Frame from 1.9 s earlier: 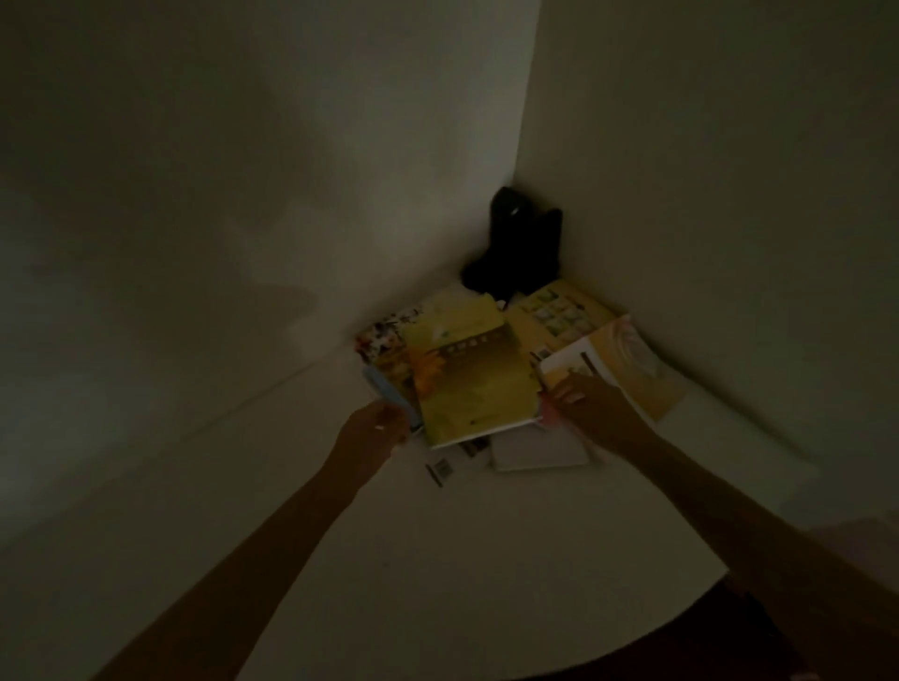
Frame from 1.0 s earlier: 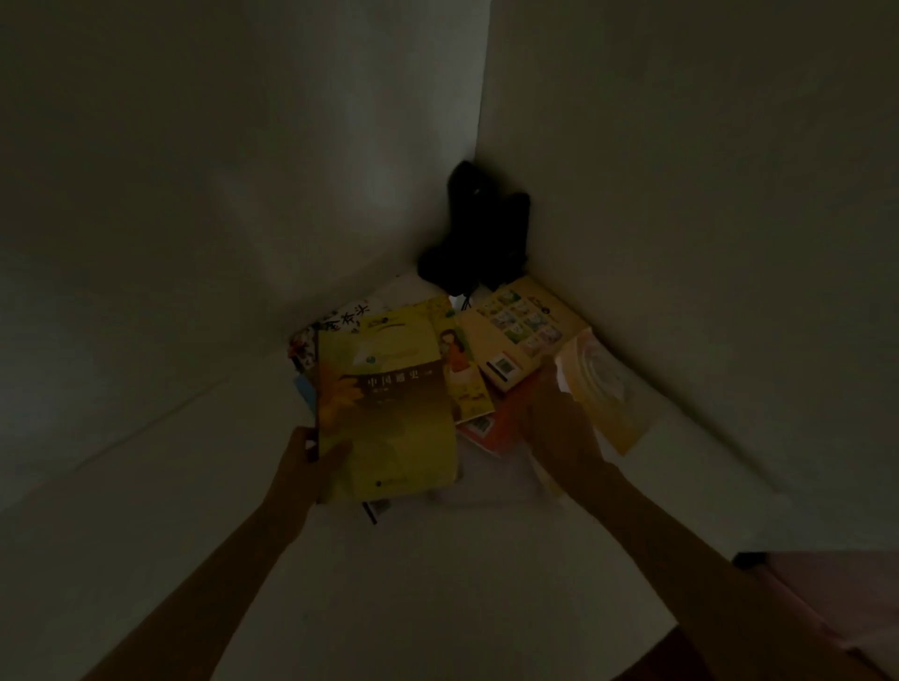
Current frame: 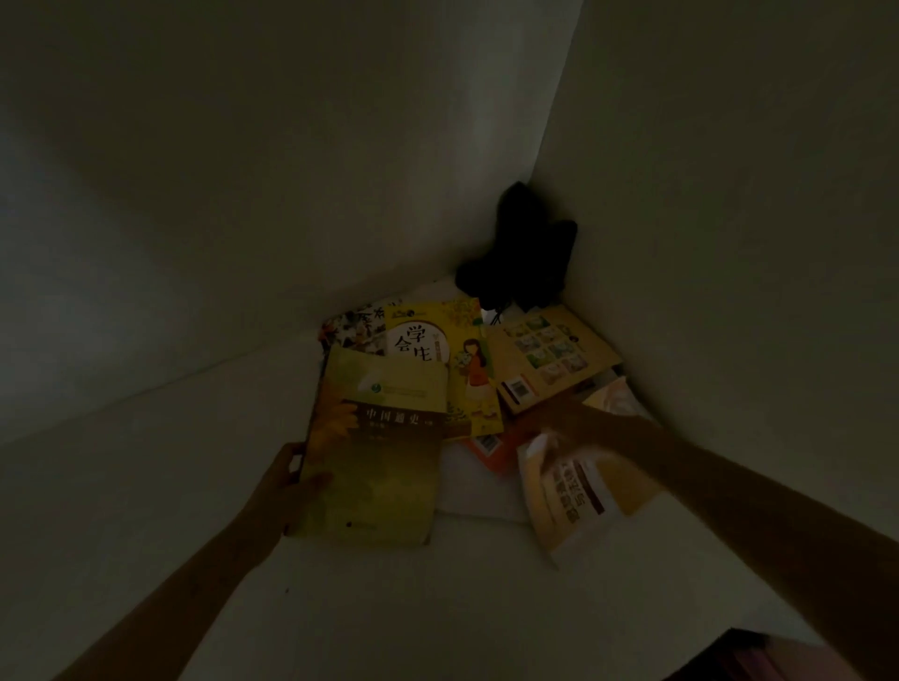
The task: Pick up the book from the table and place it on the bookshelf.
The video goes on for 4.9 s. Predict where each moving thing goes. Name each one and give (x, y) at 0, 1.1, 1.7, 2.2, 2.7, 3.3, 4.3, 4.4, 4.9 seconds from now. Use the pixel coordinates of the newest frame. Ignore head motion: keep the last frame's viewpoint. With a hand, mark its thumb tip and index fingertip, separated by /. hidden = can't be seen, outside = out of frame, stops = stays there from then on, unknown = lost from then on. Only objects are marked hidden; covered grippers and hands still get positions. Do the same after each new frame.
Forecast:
olive-yellow book with brown band: (372, 447) (248, 427) (159, 460) (169, 453) (157, 453) (157, 454) hidden hidden hidden
orange and white textbook: (590, 475) (312, 494) (236, 413) (243, 414) (197, 423) (219, 422) hidden hidden hidden
yellow children's book with girl on cover: (449, 354) (440, 375) (250, 509) (258, 513) (228, 527) hidden hidden hidden hidden
blue and white storybook: (337, 384) (337, 384) (337, 384) (382, 377) (231, 468) (194, 538) hidden hidden hidden
left hand: (332, 472)/(322, 449) (269, 504)/(258, 488) (191, 502)/(196, 506) (217, 522)/(181, 508) (167, 493)/(199, 502) (223, 507)/(229, 501) unknown
right hand: (535, 473)/(507, 430) (459, 396)/(473, 385) (287, 531)/(294, 548) (397, 396)/(405, 399) (322, 473)/(325, 471) (249, 488)/(335, 470) unknown

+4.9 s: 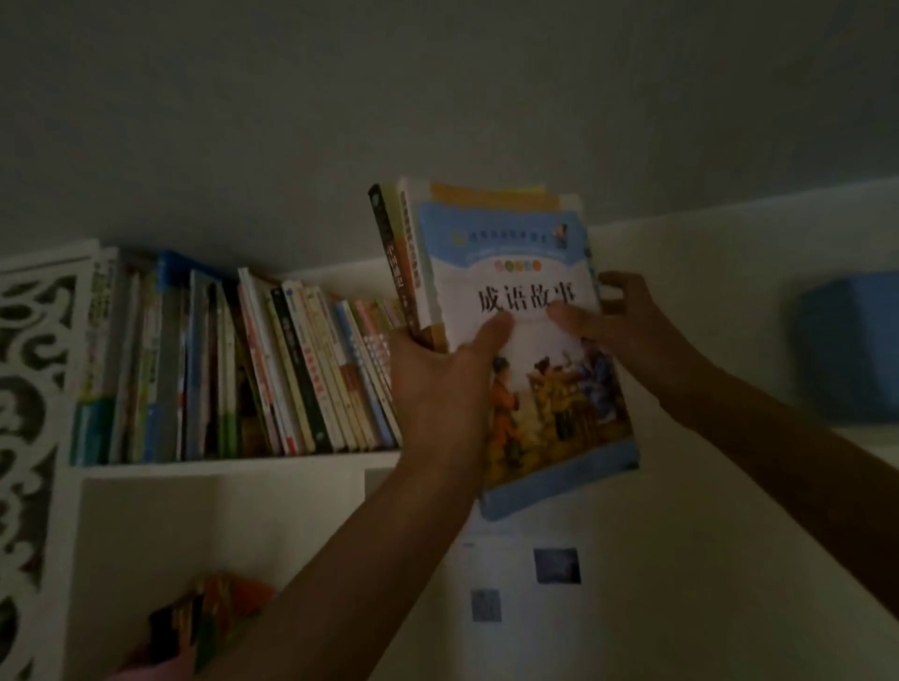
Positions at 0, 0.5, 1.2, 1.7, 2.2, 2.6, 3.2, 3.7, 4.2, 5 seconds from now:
olive-yellow book with brown band: (392, 246) (450, 337) (441, 354) hidden hidden hidden hidden hidden hidden hidden
orange and white textbook: (478, 198) (469, 344) (460, 361) hidden hidden hidden hidden hidden hidden hidden
yellow children's book with girl on cover: (546, 449) (488, 362) (473, 367) hidden hidden hidden hidden hidden hidden hidden
blue and white storybook: (531, 358) (494, 361) (482, 355) hidden hidden hidden hidden hidden hidden hidden
left hand: (508, 317)/(463, 308) (487, 346)/(465, 348) (480, 386)/(435, 332) outside outside outside unknown
right hand: (552, 294)/(592, 274) (501, 370)/(494, 377) (481, 420)/(487, 378) outside unknown

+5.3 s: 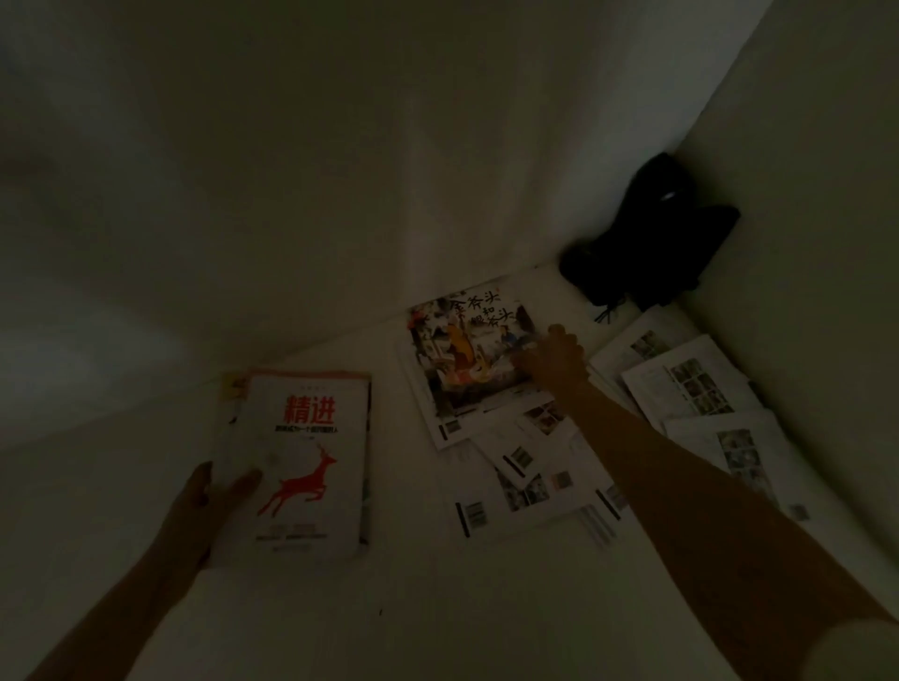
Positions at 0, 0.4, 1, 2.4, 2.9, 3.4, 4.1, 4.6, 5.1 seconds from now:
picture book with orange-robed figure: (475, 345) (474, 367) (491, 424) (661, 430) (676, 468) (673, 462) (552, 480) (578, 500) (599, 489)
picture book with dark illustrated cover and white back: (513, 491) (513, 491) (513, 491) (509, 512) (513, 538) (450, 459) (461, 405) (482, 457) (501, 457)
left hand: (261, 473)/(253, 461) (380, 425)/(365, 405) (453, 442)/(416, 429) (489, 460)/(488, 427) (521, 487)/(484, 455) (396, 399)/(407, 405) (460, 452)/(481, 444) (447, 468)/(422, 504) (505, 395)/(490, 386)
right hand: (509, 351)/(548, 336) (501, 386)/(546, 356) (541, 416)/(550, 408) (661, 445)/(675, 422) (682, 481)/(695, 461) (687, 479)/(679, 442) (580, 496)/(566, 476) (592, 510)/(590, 492) (607, 501)/(622, 488)

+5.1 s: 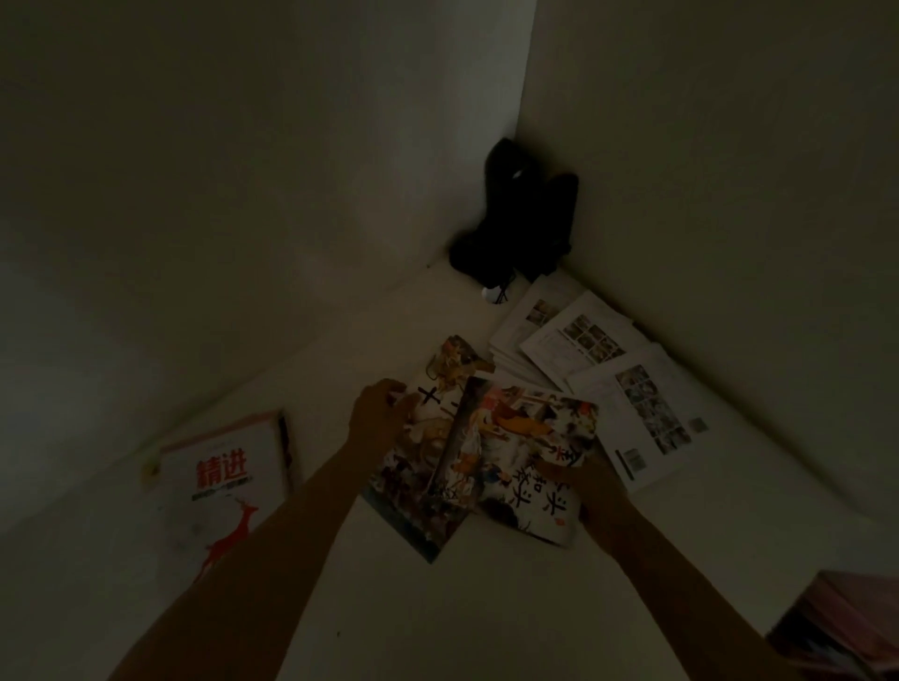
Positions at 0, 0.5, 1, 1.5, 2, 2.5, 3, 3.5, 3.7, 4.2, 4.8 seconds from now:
yellow book with thumbnail grid on back: (150, 473) (150, 473) (150, 473) (150, 473) (126, 465) (206, 459) hidden hidden hidden hidden hidden
coral-pink storybook: (218, 431) (218, 431) (218, 431) (218, 431) (201, 426) (216, 484) (138, 432) hidden hidden hidden hidden
white book with red deer: (222, 513) (222, 513) (222, 513) (222, 513) (195, 450) (206, 508) (128, 464) hidden hidden hidden hidden
picture book with orange-robed figure: (517, 456) (464, 492) (366, 511) (246, 547) (230, 563) (221, 553) (180, 589) hidden hidden hidden hidden
picture book with dark illustrated cover and white back: (424, 452) (405, 423) (317, 418) (207, 468) (196, 471) (208, 530) (132, 483) hidden hidden hidden hidden
left hand: (419, 394)/(408, 389) (421, 443)/(371, 432) (301, 492)/(295, 489) (207, 528)/(148, 549) (180, 535)/(176, 516) (183, 574)/(145, 527) (123, 586)/(113, 600) unknown
right hand: (529, 465)/(540, 449) (476, 494)/(507, 477) (389, 485)/(417, 470) (243, 504)/(303, 465) (216, 534)/(258, 489) (254, 553)/(267, 472) (197, 592)/(209, 539) unknown

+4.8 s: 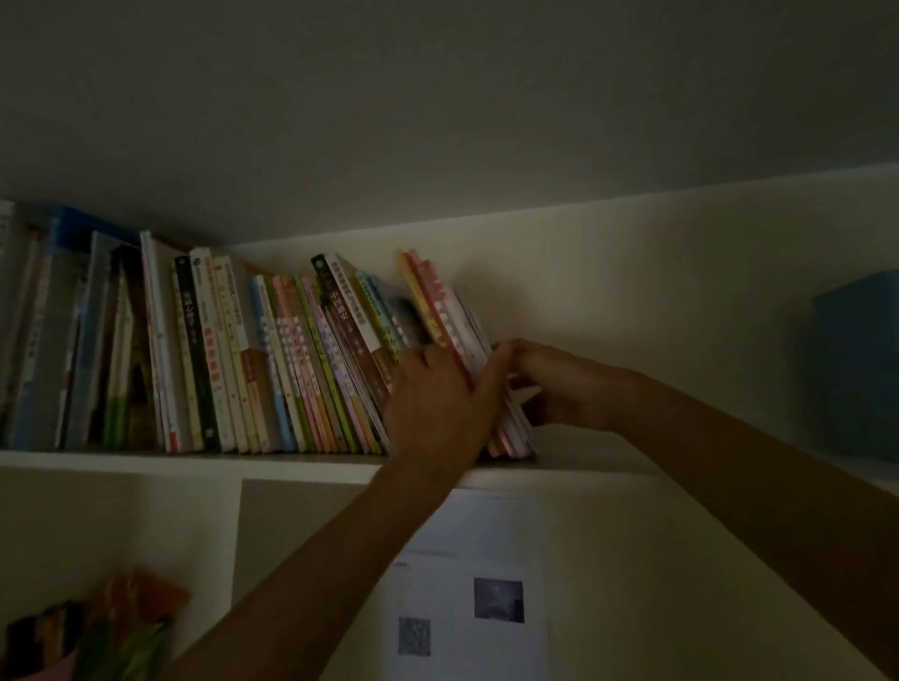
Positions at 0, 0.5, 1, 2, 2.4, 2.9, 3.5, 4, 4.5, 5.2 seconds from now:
yellow book with thumbnail grid on back: (428, 312) (433, 366) (425, 366) hidden hidden hidden hidden hidden hidden hidden
coral-pink storybook: (449, 330) (444, 367) (440, 365) hidden hidden hidden hidden hidden hidden hidden
white book with red deer: (469, 344) (460, 370) (456, 368) hidden hidden hidden hidden hidden hidden hidden
picture book with orange-robed figure: (494, 372) (482, 378) (478, 381) hidden hidden hidden hidden hidden hidden hidden
left hand: (500, 345)/(446, 337) (459, 390)/(387, 295) (407, 412)/(387, 370) unknown
right hand: (481, 364)/(469, 363) (448, 395)/(432, 346) (454, 361)/(489, 392) unknown

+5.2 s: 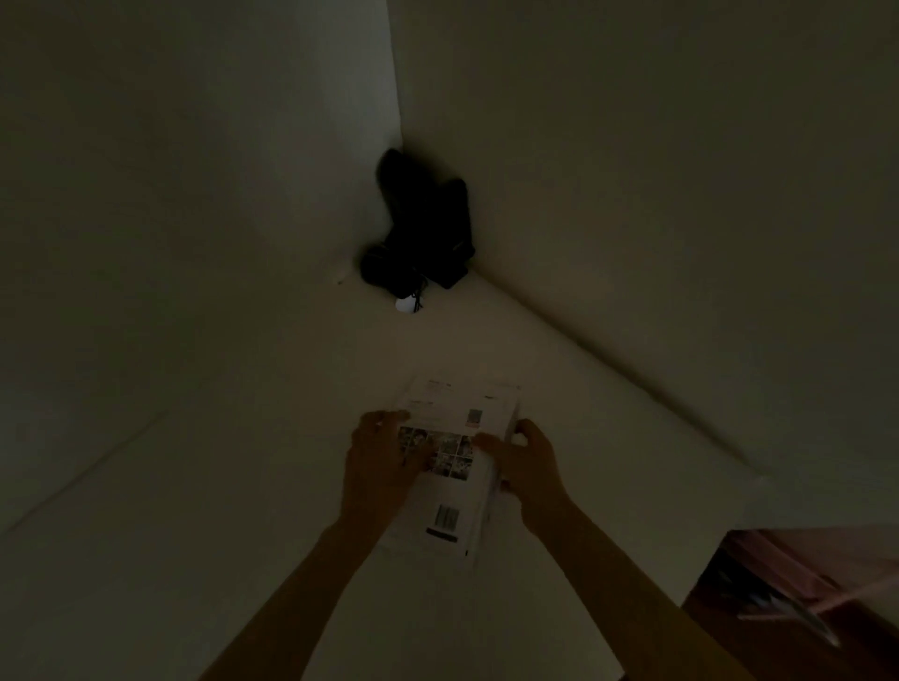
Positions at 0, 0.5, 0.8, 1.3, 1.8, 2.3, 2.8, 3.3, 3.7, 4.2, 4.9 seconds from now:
bunch of white-backed booklets with red-robed woman cover: (442, 470) (349, 472) (341, 478) (336, 471) (321, 483) (308, 507) (316, 522) (311, 519) (320, 507) (319, 500) (324, 486)
bunch of white-backed picture booklets: (471, 541) (321, 502) (321, 576) (315, 546) (277, 425) (281, 465) (294, 493) (281, 486) (291, 463) (286, 450) (289, 417)
picture book with orange beast on cover: hidden hidden hidden hidden hidden hidden hidden (264, 472) (224, 479) (197, 519) (40, 606)
left hand: (427, 444)/(406, 419) (259, 424)/(335, 457) (301, 492)/(291, 494) (284, 507)/(276, 489) (283, 520)/(266, 464) (196, 463)/(226, 491) (209, 492)/(254, 483) (147, 499)/(209, 486) (170, 554)/(190, 528) (180, 480)/(195, 487) (45, 426)/(67, 415)
right hand: (473, 432)/(492, 427) (376, 389)/(345, 439) (410, 419)/(408, 435) (361, 450)/(359, 440) (357, 474)/(352, 429) (350, 428)/(349, 439) (361, 444)/(351, 464) (363, 437)/(343, 455) (365, 421)/(343, 438) (359, 412)/(338, 430) (355, 385)/(343, 410)

